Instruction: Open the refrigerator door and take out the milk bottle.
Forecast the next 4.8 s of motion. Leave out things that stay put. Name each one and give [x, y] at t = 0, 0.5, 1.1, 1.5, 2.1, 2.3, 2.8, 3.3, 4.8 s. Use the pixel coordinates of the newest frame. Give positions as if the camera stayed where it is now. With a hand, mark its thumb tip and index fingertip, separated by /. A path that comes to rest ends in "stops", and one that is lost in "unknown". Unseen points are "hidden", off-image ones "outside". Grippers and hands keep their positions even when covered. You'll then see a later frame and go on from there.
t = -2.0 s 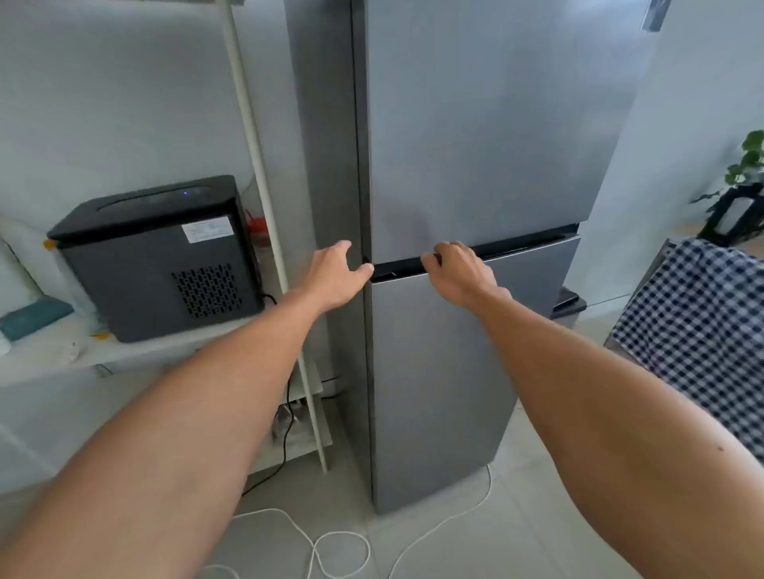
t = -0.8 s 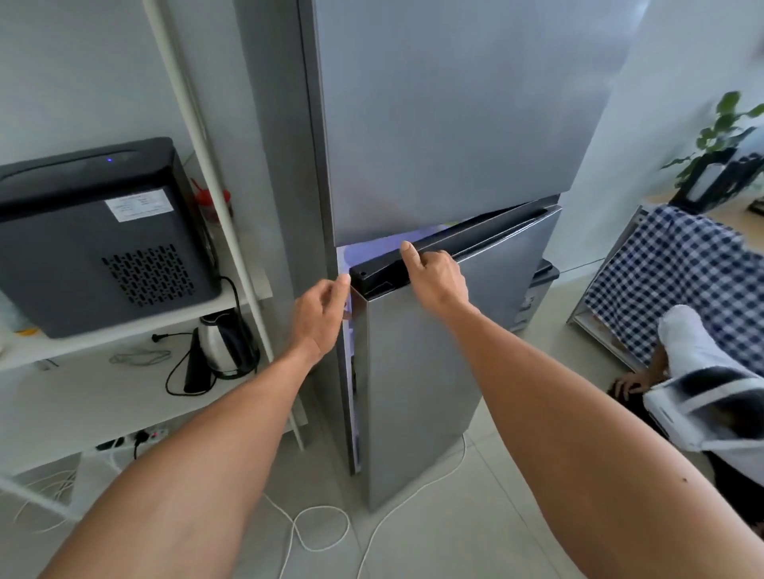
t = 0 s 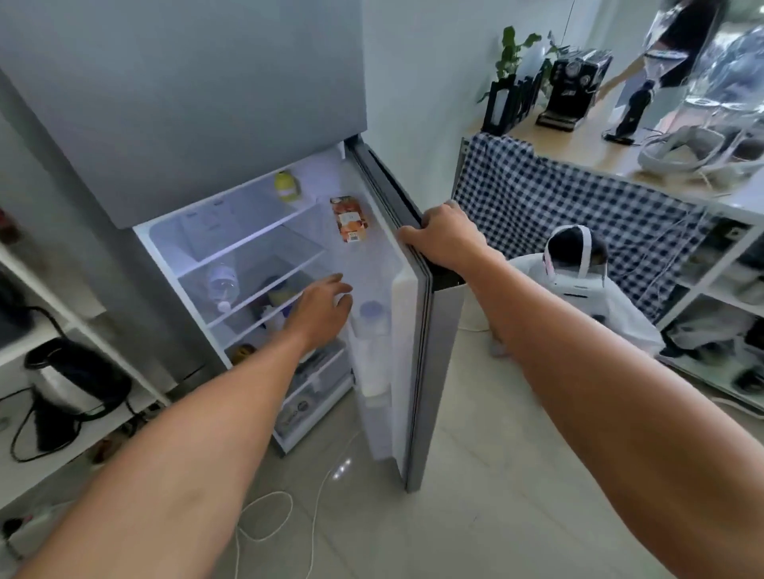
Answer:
grey lower refrigerator door: [388, 316] [433, 277] [429, 274] [425, 269] [439, 284] [437, 302] [370, 359] [294, 346] [290, 288]
white plastic milk bottle: [372, 352] [372, 352] [464, 311] [458, 318] [417, 321] [388, 332] [266, 356] [140, 365] [177, 312]
blue bottle cap: [371, 312] [371, 312] [469, 279] [449, 287] [401, 271] [377, 271] [259, 276] [103, 284] [133, 233]
left hand: [346, 298]/[349, 291] [460, 284]/[461, 267] [459, 306]/[459, 322] [475, 310]/[472, 322] [422, 285]/[419, 303] [400, 277]/[379, 295] [274, 282]/[259, 314] [115, 294]/[116, 338] [148, 242]/[125, 292]
right hand: [401, 228]/[422, 238] [561, 226]/[552, 219] [567, 228]/[564, 196] [565, 221]/[570, 194] [557, 235]/[558, 202] [534, 242]/[536, 226] [366, 267]/[376, 274] [216, 291]/[231, 280] [210, 317]/[200, 338]

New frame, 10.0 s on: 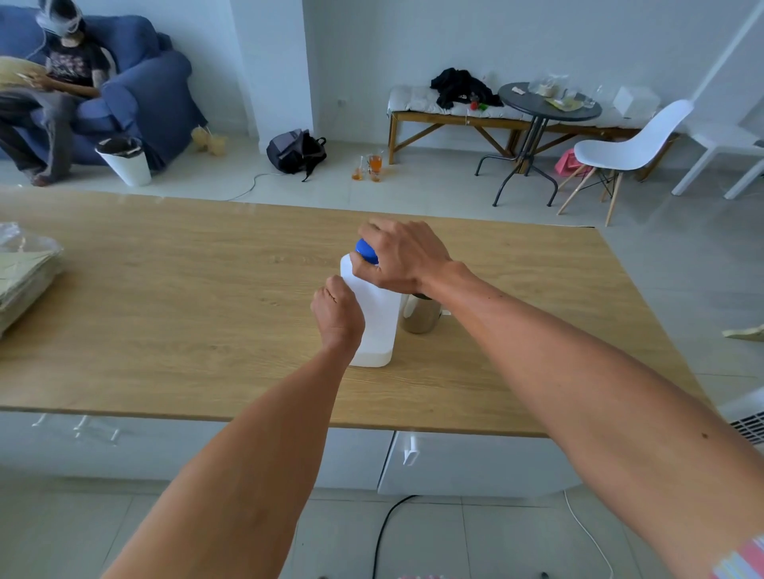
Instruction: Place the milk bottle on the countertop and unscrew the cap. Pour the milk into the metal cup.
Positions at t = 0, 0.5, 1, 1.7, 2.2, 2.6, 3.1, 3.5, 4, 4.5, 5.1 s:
white plastic milk bottle: [372, 309] [371, 309] [370, 306] [370, 305] [371, 307] [363, 303] [345, 319] [341, 312] [331, 307] [330, 303] [331, 300]
blue bottle cap: [369, 249] [429, 252] [411, 350] [409, 358] stops
left hand: [336, 284]/[345, 299] [334, 288]/[343, 302] [335, 287]/[339, 302] [335, 285]/[336, 300] [340, 286]/[339, 302] [342, 254]/[344, 274] [360, 253]/[356, 277] [371, 268]/[374, 280] stops
right hand: [355, 250]/[379, 248] [416, 255]/[435, 254] [406, 353]/[415, 351] [459, 281]/[451, 284] [430, 319]/[422, 322] stops

